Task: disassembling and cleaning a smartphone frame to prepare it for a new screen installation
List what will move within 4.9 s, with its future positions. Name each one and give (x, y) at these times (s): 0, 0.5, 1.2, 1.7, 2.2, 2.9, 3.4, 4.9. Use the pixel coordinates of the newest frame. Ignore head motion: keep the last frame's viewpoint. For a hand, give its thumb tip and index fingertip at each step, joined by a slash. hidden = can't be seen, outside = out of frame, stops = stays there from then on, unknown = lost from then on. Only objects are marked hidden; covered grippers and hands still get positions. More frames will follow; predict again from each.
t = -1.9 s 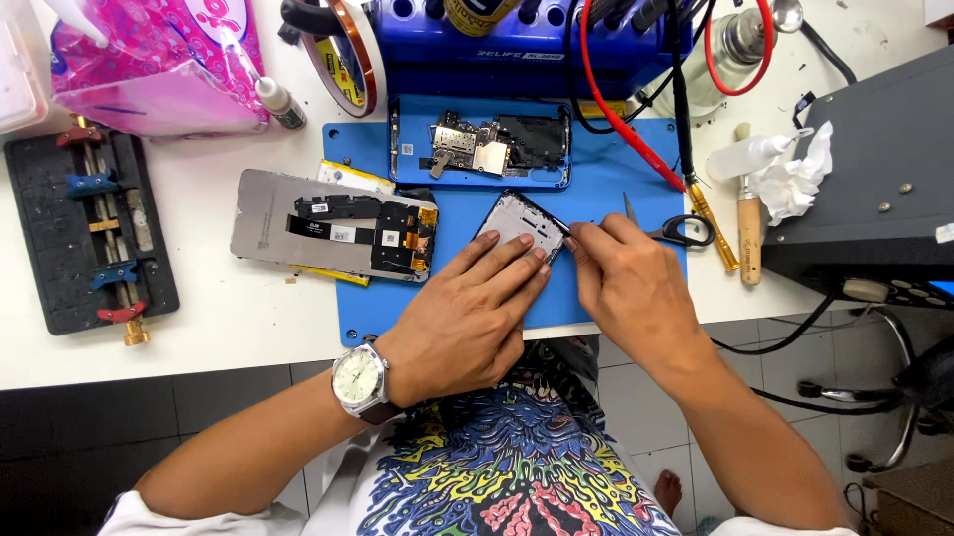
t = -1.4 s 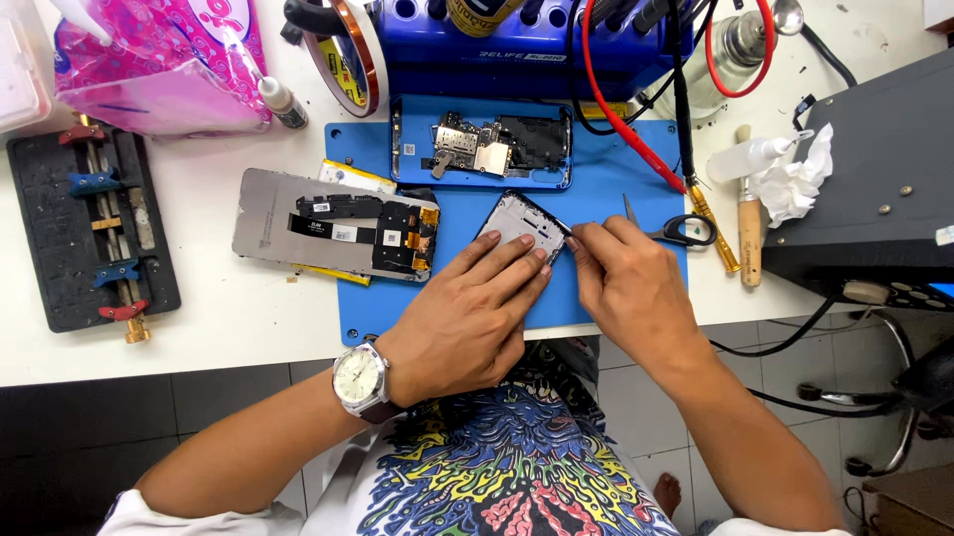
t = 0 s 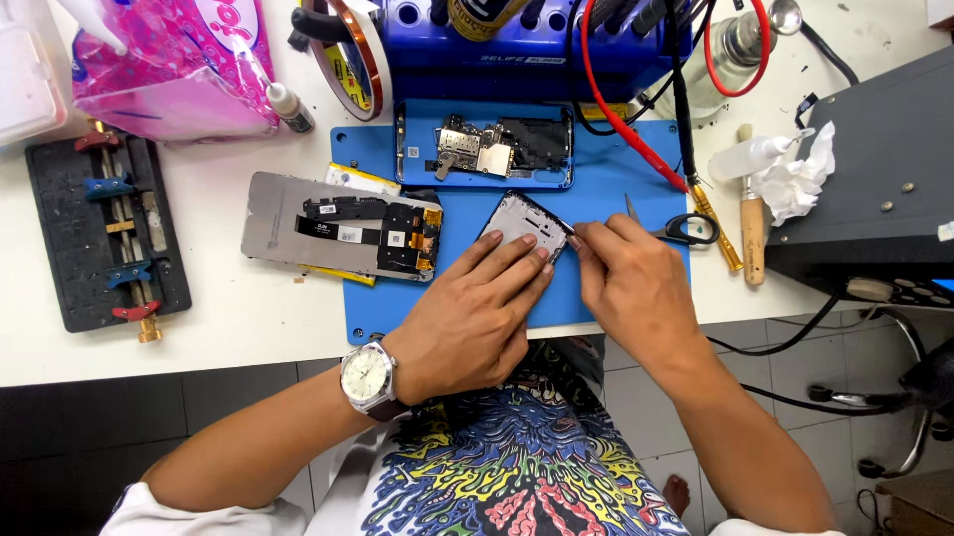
black and silver phone frame: (507, 243) (500, 239) (497, 241) (497, 241) (501, 266) (481, 283) (479, 290) (510, 293)
black-handled metal tweezers: (574, 235) (544, 218) (532, 206) (541, 208) (567, 234) (579, 239) (574, 238) (657, 286)
left hand: (529, 332)/(552, 269) (528, 331)/(551, 269) (515, 328)/(546, 279) (515, 327)/(548, 272) (506, 352)/(547, 300) (492, 368)/(548, 314) (517, 341)/(541, 301) (566, 345)/(556, 346)
right hand: (577, 244)/(571, 235) (551, 222)/(556, 227) (546, 210)/(542, 219) (545, 205)/(536, 208) (567, 234)/(564, 233) (575, 244)/(573, 234) (576, 238)/(575, 241) (669, 292)/(646, 298)

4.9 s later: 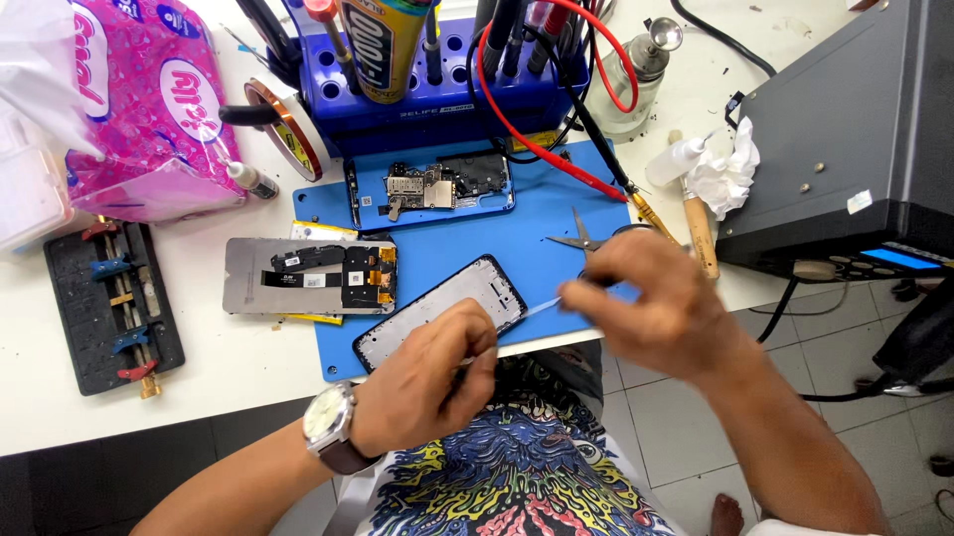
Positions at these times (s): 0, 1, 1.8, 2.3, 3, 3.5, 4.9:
black and silver phone frame: (440, 316) (457, 321) stops
black-handled metal tweezers: (574, 293) (591, 272) (551, 309) (551, 308) (539, 302) (539, 301) (551, 282)
left hand: (494, 358)/(488, 360) (490, 307)/(480, 269) (492, 351)/(497, 309) (495, 351)/(498, 307) (496, 349)/(499, 306) (496, 352)/(500, 305) (486, 351)/(494, 311)
right hand: (584, 297)/(567, 306) (579, 268)/(573, 252) (540, 308)/(536, 299) (538, 307)/(534, 297) (536, 308)/(533, 305) (545, 305)/(543, 307) (544, 282)/(545, 276)

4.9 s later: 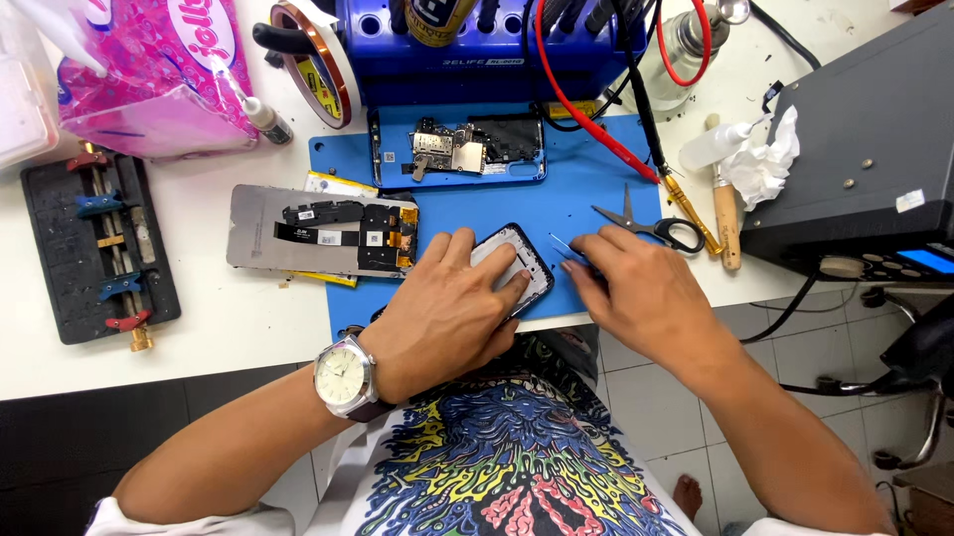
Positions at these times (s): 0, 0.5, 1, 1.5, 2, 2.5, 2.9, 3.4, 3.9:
black-handled metal tweezers: (578, 259) (588, 266) (575, 277) (569, 273) (555, 258) (568, 270) (559, 262) (544, 248) (570, 234)
right hand: (572, 259)/(572, 253) (593, 273)/(596, 275) (569, 278)/(569, 276) (562, 271)/(565, 275) (551, 257)/(557, 263) (563, 267)/(565, 275) (553, 258)/(556, 268) (537, 244)/(545, 256) (562, 228)/(565, 237)

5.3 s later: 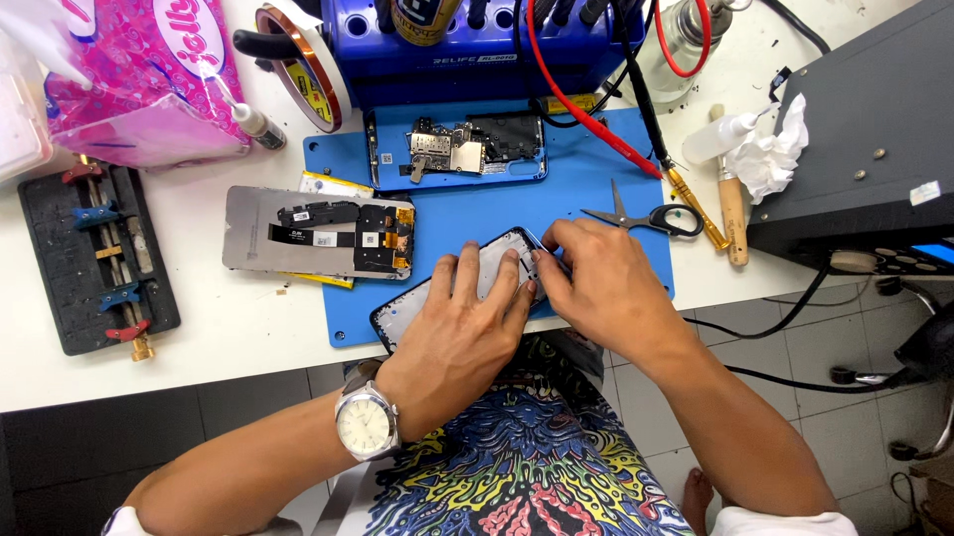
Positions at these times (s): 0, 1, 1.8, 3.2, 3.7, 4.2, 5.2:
black-handled metal tweezers: (547, 253) (546, 225) (544, 223) (555, 239) (553, 256) (551, 257) (546, 234)
right hand: (543, 252)/(544, 251) (542, 215)/(547, 228) (541, 226)/(547, 224) (550, 245)/(541, 225) (547, 266)/(540, 249) (540, 257)/(538, 246) (552, 235)/(539, 229)

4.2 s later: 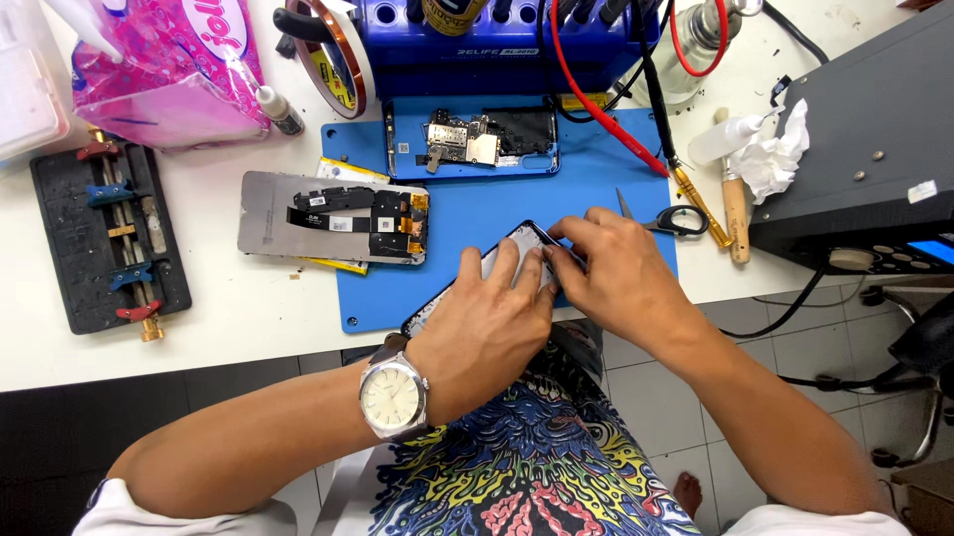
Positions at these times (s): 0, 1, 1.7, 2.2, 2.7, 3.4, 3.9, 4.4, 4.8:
black-handled metal tweezers: (563, 249) (558, 226) (568, 220) (568, 220) (562, 217) (562, 223) (558, 221) (569, 225) (571, 226)
left hand: (534, 309)/(539, 280) (519, 317)/(546, 284) (509, 320)/(537, 287) (499, 330)/(539, 291) (496, 337)/(538, 290) (500, 343)/(538, 293) (501, 334)/(537, 291) stops
right hand: (553, 248)/(551, 238) (565, 226)/(552, 221) (556, 227)/(550, 217) (564, 225)/(564, 218) (564, 220)/(558, 214) (562, 227)/(563, 222) (562, 221)/(557, 217) (562, 239)/(558, 226) (559, 238)/(555, 218)

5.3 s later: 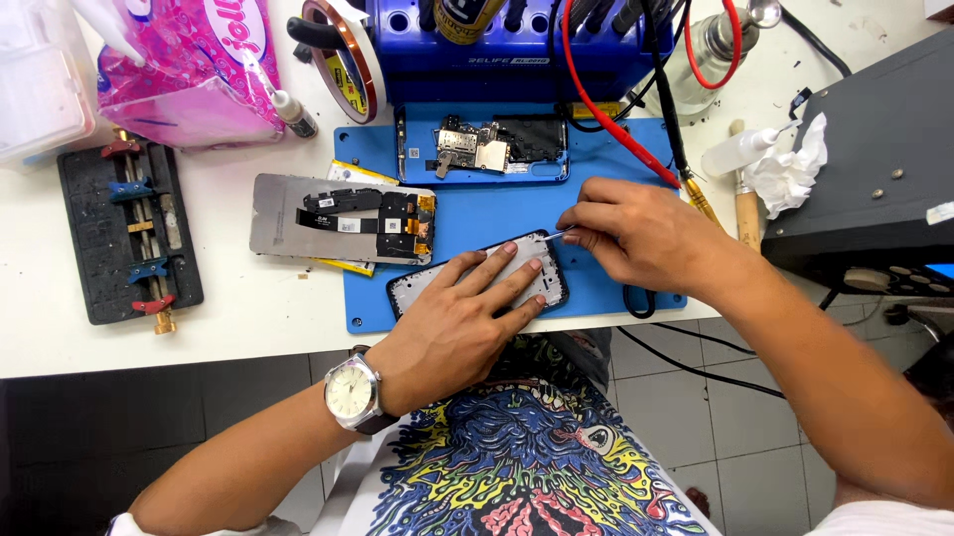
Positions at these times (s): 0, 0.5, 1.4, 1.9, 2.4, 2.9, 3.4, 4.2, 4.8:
black and silver phone frame: (477, 283) (493, 283) (531, 299) stops
black-handled metal tweezers: (568, 234) (585, 257) (621, 299) (681, 246) (653, 269) (656, 236) (648, 243) (682, 258) (687, 246)
black-handled scissors: (639, 295) (639, 295) (639, 295) (639, 295) (639, 295) (639, 295) (639, 295) (631, 283) (646, 264)
left hand: (512, 338)/(544, 300) (544, 281)/(549, 235) (566, 320)/(558, 321) (544, 323)/(531, 326) (632, 251)/(645, 224) (601, 223)/(619, 221) (593, 235)/(613, 224) (635, 237)/(633, 261) (634, 233)/(608, 276)
right hand: (570, 237)/(561, 231) (573, 251)/(563, 252) (605, 296)/(611, 295) (685, 250)/(690, 238) (625, 247)/(629, 238) (640, 250)/(663, 217) (632, 251)/(649, 230) (636, 241)/(639, 247) (661, 228)/(663, 239)

